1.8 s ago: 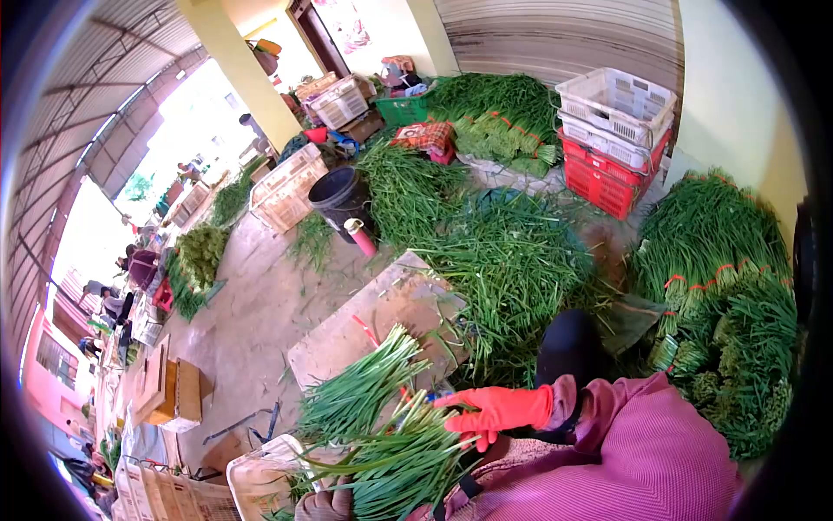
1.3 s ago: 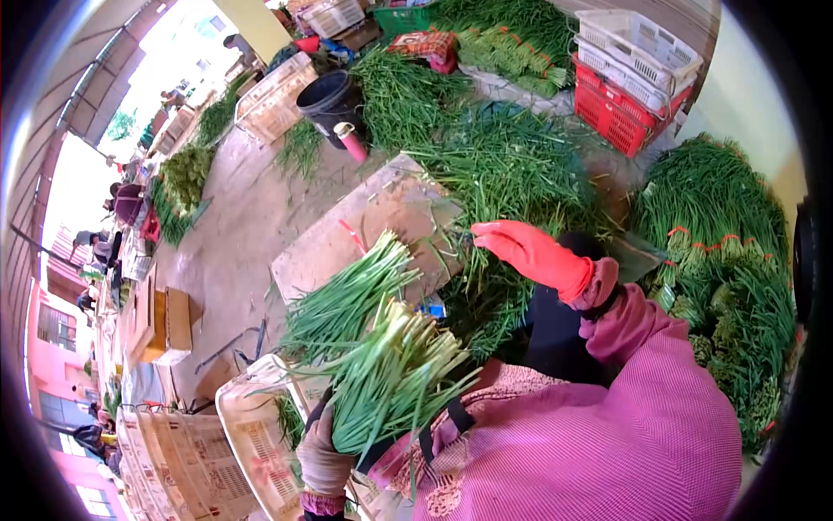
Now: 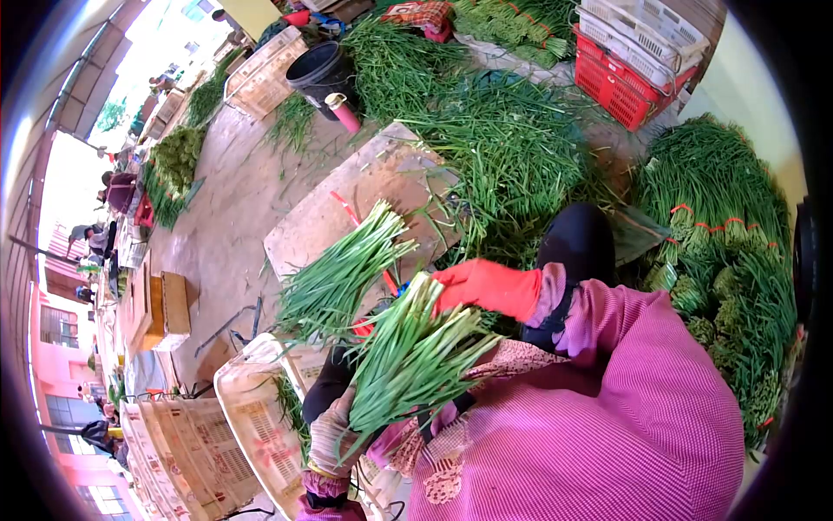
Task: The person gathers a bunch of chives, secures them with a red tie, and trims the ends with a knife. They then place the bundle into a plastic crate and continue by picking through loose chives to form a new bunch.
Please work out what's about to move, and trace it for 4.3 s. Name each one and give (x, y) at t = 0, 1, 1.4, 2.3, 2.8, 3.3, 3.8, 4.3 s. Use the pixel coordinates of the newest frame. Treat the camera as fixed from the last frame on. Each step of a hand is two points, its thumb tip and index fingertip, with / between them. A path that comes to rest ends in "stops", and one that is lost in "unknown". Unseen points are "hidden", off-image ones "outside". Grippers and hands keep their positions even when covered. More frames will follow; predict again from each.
bunch of green chives: (406, 358) (387, 369) (393, 370) (367, 362) (376, 371) (372, 364) (386, 365) (387, 346)
left hand: (380, 417)/(354, 378) (347, 421)/(338, 392) (337, 401)/(340, 382) (304, 410)/(301, 399) (314, 397)/(316, 385) (299, 404)/(299, 391) (311, 401)/(315, 383) (333, 389)/(317, 368)
right hand: (443, 297)/(430, 298) (493, 257)/(499, 251) (422, 333)/(432, 302) (513, 211)/(518, 200) (394, 355)/(390, 332) (466, 238)/(467, 257) (448, 289)/(457, 283) (438, 288)/(423, 277)

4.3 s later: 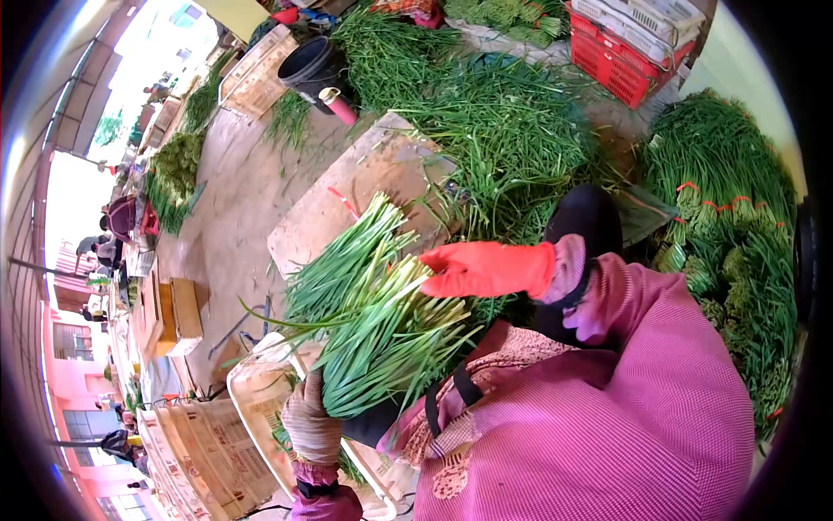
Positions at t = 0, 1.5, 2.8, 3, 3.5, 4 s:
bunch of green chives: (388, 341) (372, 338) (375, 351) (378, 345) (374, 355) (373, 352)
left hand: (337, 387)/(319, 366) (370, 405)/(358, 368) (387, 413)/(380, 383) (393, 413)/(390, 383) (372, 427)/(385, 415) (375, 428)/(390, 416)
right hand: (431, 283)/(419, 271) (445, 252)/(443, 261) (457, 198)/(461, 200) (425, 290)/(440, 295) (462, 210)/(473, 204) (411, 329)/(425, 281)

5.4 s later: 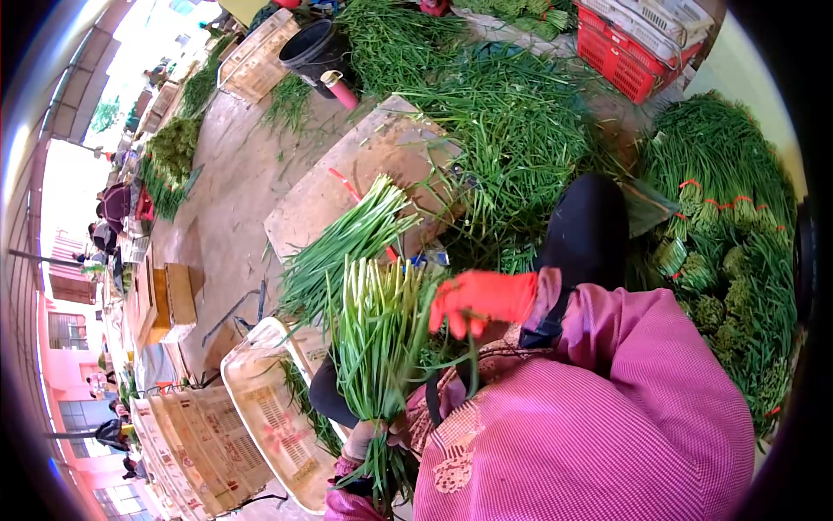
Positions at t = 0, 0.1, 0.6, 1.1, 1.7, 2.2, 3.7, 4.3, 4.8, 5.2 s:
bunch of green chives: (377, 345) (376, 350) (380, 347) (382, 346) (390, 350) (394, 354) (388, 338) (381, 335) (377, 341) (374, 331)
left hand: (378, 421)/(396, 413) (376, 423)/(395, 412) (395, 424)/(405, 412) (389, 424)/(404, 409) (397, 422)/(409, 403) (404, 429)/(412, 409) (393, 418)/(408, 394) (384, 412)/(394, 404) (374, 414)/(386, 411) (375, 405)/(385, 406)
right hand: (442, 306)/(441, 321) (460, 246)/(448, 259) (410, 323)/(415, 318) (438, 259)/(427, 268) (399, 300)/(400, 309) (480, 156)/(495, 136) (442, 308)/(450, 311) (442, 328)/(435, 313) (499, 154)/(506, 144) (432, 300)/(437, 314)

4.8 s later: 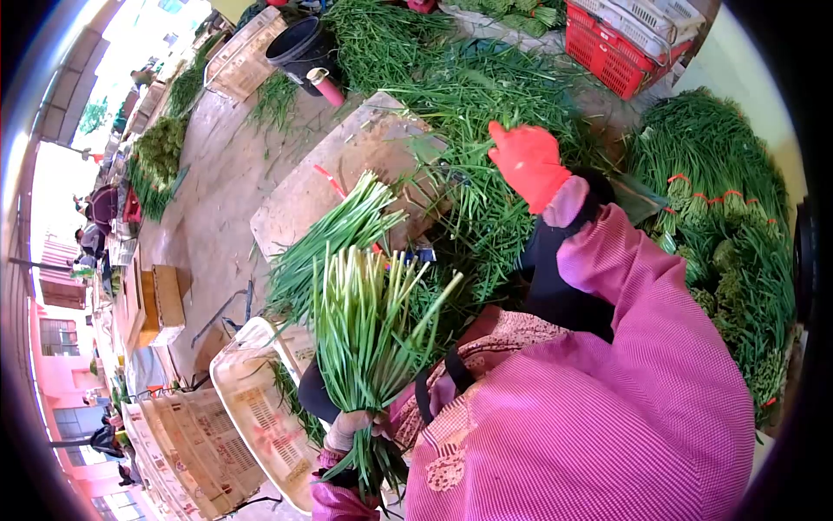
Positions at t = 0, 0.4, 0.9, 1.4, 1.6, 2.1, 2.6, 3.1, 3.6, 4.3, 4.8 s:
bunch of green chives: (364, 339) (361, 329) (352, 341) (380, 352) (360, 343) (401, 327) (343, 327) (300, 334) (430, 358) stops
left hand: (363, 413)/(376, 410) (364, 403)/(374, 404) (359, 415)/(372, 412) (387, 431)/(389, 407) (383, 411)/(386, 387) (376, 408)/(353, 375) (354, 401)/(327, 376) (345, 403)/(337, 387) (426, 433)/(398, 404) (410, 379)/(361, 332) (418, 369)/(427, 340)
right hand: (485, 149)/(493, 138) (419, 296)/(425, 310) (464, 182)/(474, 149) (442, 189)/(434, 183) (461, 208)/(473, 209) (389, 287)/(366, 308) (422, 355)/(428, 361) (377, 325)/(374, 366) (409, 311)/(371, 341) (405, 327)/(388, 351) (414, 316)/(419, 290)

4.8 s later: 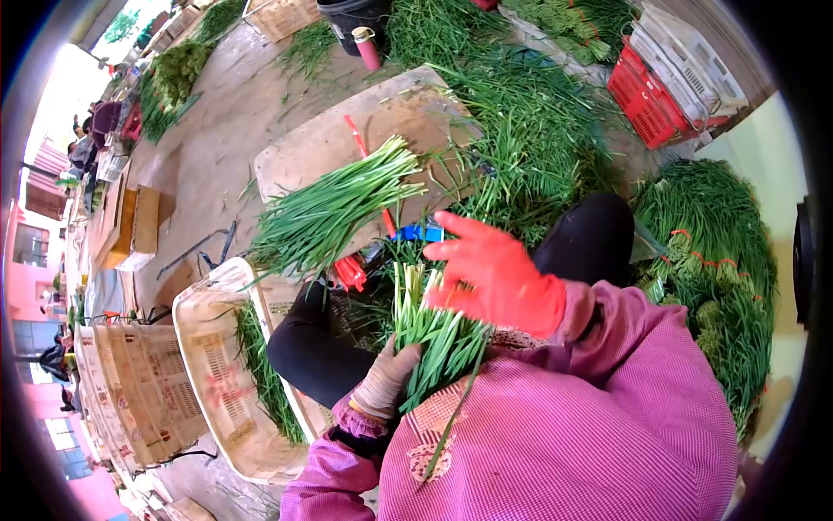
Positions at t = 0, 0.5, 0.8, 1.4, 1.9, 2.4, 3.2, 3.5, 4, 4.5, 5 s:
left hand: (422, 346)/(430, 319) (407, 334)/(415, 325) (393, 328)/(416, 325) (404, 333)/(411, 330) (426, 341)/(416, 330) (404, 338)/(408, 329) (410, 336)/(416, 327) (411, 338)/(417, 329) (419, 340)/(418, 324) (402, 341)/(415, 327) (424, 340)/(420, 327)
right hand: (439, 287)/(447, 262) (429, 313)/(439, 301) (476, 217)/(469, 201) (424, 301)/(415, 300) (414, 273)/(414, 263) (507, 126)/(499, 101) (450, 262)/(439, 253) (436, 283)/(435, 276) (460, 293)/(469, 284) (438, 305)/(441, 270) (486, 171)/(494, 167)

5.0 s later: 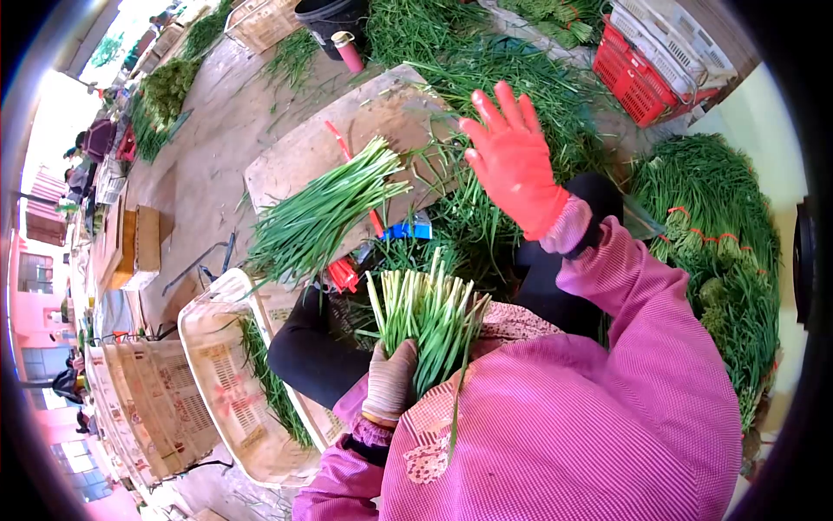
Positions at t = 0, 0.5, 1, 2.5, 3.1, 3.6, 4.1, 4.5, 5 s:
bunch of green chives: (429, 332) (423, 333) (426, 341) (424, 335) (424, 349) (424, 350) (429, 331) stops
left hand: (413, 336)/(408, 323) (396, 340)/(398, 330) (393, 338)/(402, 331) (387, 335)/(411, 323) (384, 334)/(414, 318) (384, 333)/(409, 317) (414, 343)/(407, 326) (406, 340)/(402, 329) (395, 338)/(400, 330)
right hand: (456, 164)/(465, 159) (435, 281)/(447, 275) (428, 297)/(425, 292) (447, 53)/(441, 51) (410, 314)/(417, 306) (408, 326)/(408, 304) (457, 175)/(459, 171) (421, 306)/(429, 288) (425, 286)/(437, 267)

